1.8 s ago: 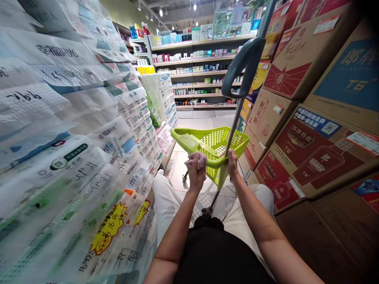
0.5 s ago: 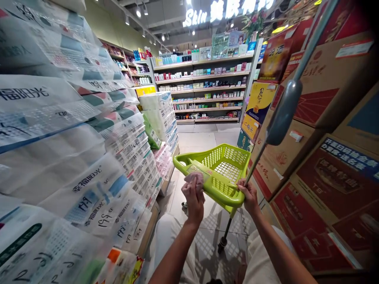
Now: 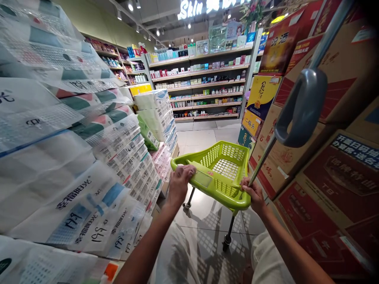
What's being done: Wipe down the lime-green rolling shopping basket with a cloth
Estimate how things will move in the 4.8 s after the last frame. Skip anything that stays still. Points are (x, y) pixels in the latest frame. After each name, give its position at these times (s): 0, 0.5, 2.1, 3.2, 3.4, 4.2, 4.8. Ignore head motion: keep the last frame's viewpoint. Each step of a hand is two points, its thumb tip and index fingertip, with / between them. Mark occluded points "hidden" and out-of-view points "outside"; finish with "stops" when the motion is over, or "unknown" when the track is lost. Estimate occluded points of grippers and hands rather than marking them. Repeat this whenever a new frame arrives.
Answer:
pale pink cloth: (187, 170) (200, 166) (200, 170) (181, 177) (186, 179) (201, 193) (193, 197)
left hand: (192, 177)/(195, 170) (209, 170)/(207, 172) (202, 172)/(202, 171) (194, 168)/(192, 175) (194, 169)/(196, 173) (209, 193)/(205, 194) (196, 184)/(193, 186)
right hand: (243, 186)/(246, 190) (243, 186)/(245, 189) (258, 181)/(261, 179) (242, 190)/(248, 198) (248, 186)/(252, 195) (262, 193)/(259, 198) (253, 192)/(252, 197)

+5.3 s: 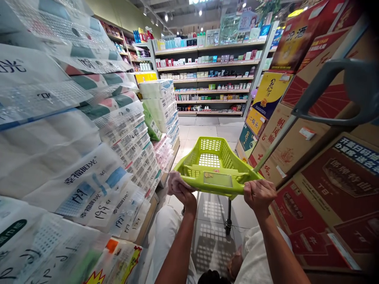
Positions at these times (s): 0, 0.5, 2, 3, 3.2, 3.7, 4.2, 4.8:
pale pink cloth: (177, 183) (212, 198) (183, 186) (184, 186) (181, 183) (185, 175) (186, 171) (174, 177)
left hand: (181, 186)/(177, 176) (199, 188)/(204, 186) (184, 185)/(180, 178) (189, 179)/(196, 180) (188, 176)/(193, 179) (187, 163)/(187, 158) (190, 172)/(193, 169) (195, 177)/(194, 181)
right hand: (248, 184)/(247, 189) (249, 182)/(247, 187) (253, 182)/(251, 186) (256, 181)/(254, 186) (255, 182)/(253, 186) (258, 176)/(255, 179) (257, 177)/(255, 180) (262, 180)/(257, 182)

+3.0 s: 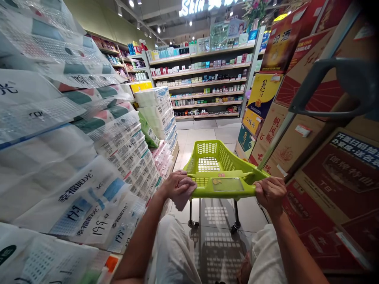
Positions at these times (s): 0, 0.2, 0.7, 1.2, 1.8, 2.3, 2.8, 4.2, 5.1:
lime-green rolling shopping basket: (216, 169) (216, 169) (216, 169) (216, 168) (217, 169) (219, 171) (219, 172) (226, 176) (214, 161)
pale pink cloth: (184, 194) (181, 191) (185, 182) (184, 178) (173, 185) (189, 184) (190, 179) (212, 196) (198, 166)
left hand: (189, 186)/(196, 187) (187, 183)/(193, 186) (186, 169)/(186, 164) (189, 179)/(192, 176) (194, 184)/(194, 188) (198, 186)/(194, 190) (198, 186)/(193, 189) (213, 199)/(215, 199) (203, 163)/(206, 167)
right hand: (257, 184)/(255, 189) (256, 185)/(254, 189) (259, 179)/(256, 182) (258, 180)/(256, 183) (262, 182)/(258, 185) (265, 184)/(260, 186) (267, 185)/(261, 186) (248, 190)/(239, 182) (224, 159)/(221, 158)

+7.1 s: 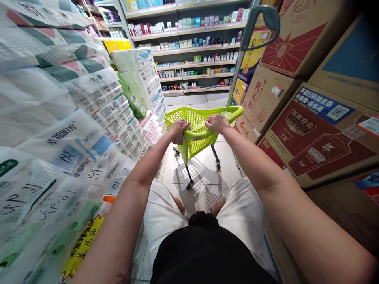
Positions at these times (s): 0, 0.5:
pale pink cloth: (179, 137) (178, 145)
left hand: (192, 122)/(188, 130) (180, 140)/(180, 137)

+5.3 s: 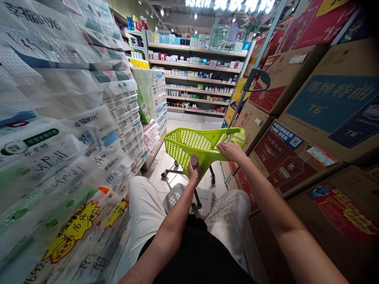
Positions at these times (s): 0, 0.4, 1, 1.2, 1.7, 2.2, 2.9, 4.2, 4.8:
lime-green rolling shopping basket: (198, 148) (197, 149) (197, 153) (196, 153) (195, 150) (197, 145) (195, 146) (192, 144) (191, 144)
pale pink cloth: (194, 162) (191, 159) (187, 154) (206, 151) (218, 145) (212, 130) (217, 143) (220, 127) (219, 137)
right hand: (216, 146)/(218, 149) (212, 152)/(217, 156) (232, 149)/(229, 153) (238, 149)/(232, 154) (239, 148)/(235, 154) (235, 149)/(234, 154) (237, 144)/(237, 150) (234, 144)/(234, 149) (234, 144)/(232, 150)

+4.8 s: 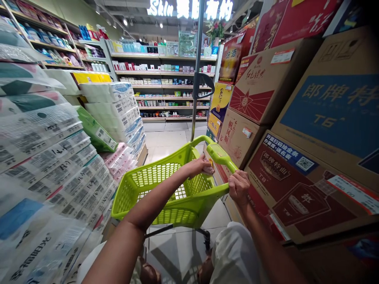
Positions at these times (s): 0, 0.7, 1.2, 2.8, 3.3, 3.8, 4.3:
lime-green rolling shopping basket: (172, 188) (170, 189) (173, 188) hidden (175, 180) (173, 183) (171, 188)
pale pink cloth: (207, 164) (207, 174) (196, 169) (231, 161) (230, 162) (229, 161) (207, 156)
left hand: (205, 172)/(211, 169) (202, 185)/(208, 174) (196, 174)/(200, 167) (235, 155)/(235, 166) (233, 160)/(233, 166) (228, 156)/(231, 162) (199, 155)/(205, 151)
right hand: (230, 180)/(230, 187) (231, 176)/(229, 182) (223, 170)/(226, 176) unknown

